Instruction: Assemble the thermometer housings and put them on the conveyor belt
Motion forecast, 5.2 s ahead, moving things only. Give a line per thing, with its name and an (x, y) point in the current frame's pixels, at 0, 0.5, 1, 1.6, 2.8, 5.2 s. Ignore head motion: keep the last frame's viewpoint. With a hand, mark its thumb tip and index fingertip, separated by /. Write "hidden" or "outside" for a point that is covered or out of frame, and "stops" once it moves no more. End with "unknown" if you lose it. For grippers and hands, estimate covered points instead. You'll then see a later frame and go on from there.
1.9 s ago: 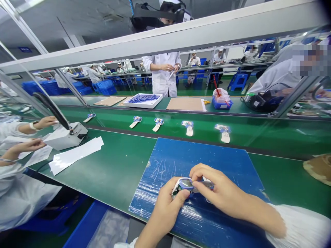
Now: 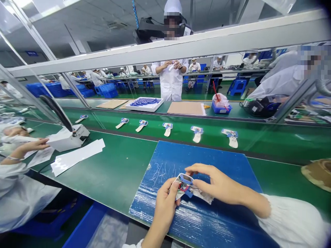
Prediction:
white and blue thermometer housing: (190, 187) (190, 192) (187, 192) (187, 192) (185, 138) hidden
translucent white foam sheet: (109, 231) (109, 231) (109, 231) (109, 231) (109, 231) (82, 239)
left hand: (179, 179)/(184, 183) (180, 183)/(185, 186) (179, 186)/(184, 186) (177, 183)/(181, 185) (118, 235)/(124, 237) outside
right hand: (192, 179)/(184, 174) (190, 178)/(191, 184) (191, 183)/(193, 187) (192, 177)/(190, 180) (183, 141)/(186, 138) (72, 190)/(71, 189)

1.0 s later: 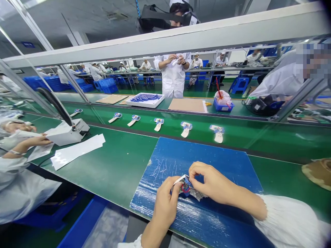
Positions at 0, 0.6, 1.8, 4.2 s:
white and blue thermometer housing: (188, 188) (188, 187) (185, 135) hidden
translucent white foam sheet: (110, 229) (110, 229) (110, 229) (98, 229)
left hand: (180, 182)/(185, 182) (178, 179)/(182, 181) (118, 228)/(124, 230) (111, 246)/(112, 247)
right hand: (193, 179)/(194, 183) (193, 173)/(192, 176) (184, 138)/(187, 135) (72, 184)/(70, 183)

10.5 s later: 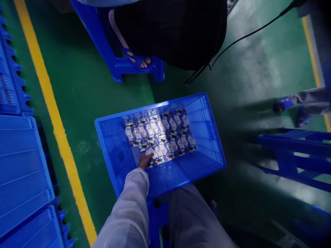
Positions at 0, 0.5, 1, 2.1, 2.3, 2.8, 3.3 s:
bunch of thermometer housings: (151, 156) (148, 158) (110, 221) hidden hidden hidden hidden
left hand: (153, 152)/(153, 155) (146, 152)/(147, 154) (117, 214)/(114, 206) unknown

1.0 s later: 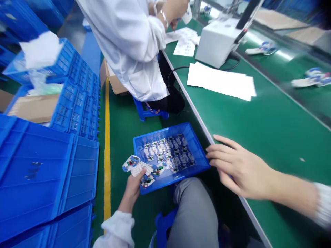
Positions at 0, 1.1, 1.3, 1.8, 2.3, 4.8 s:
bunch of thermometer housings: (142, 171) outside hidden hidden hidden (132, 168)

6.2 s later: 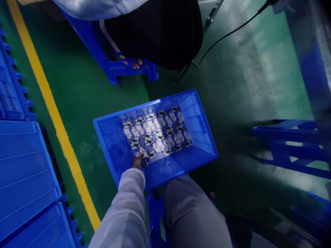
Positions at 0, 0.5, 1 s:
left hand: (143, 152)/(142, 152) (143, 152)/(141, 153) (169, 171)/(167, 168)

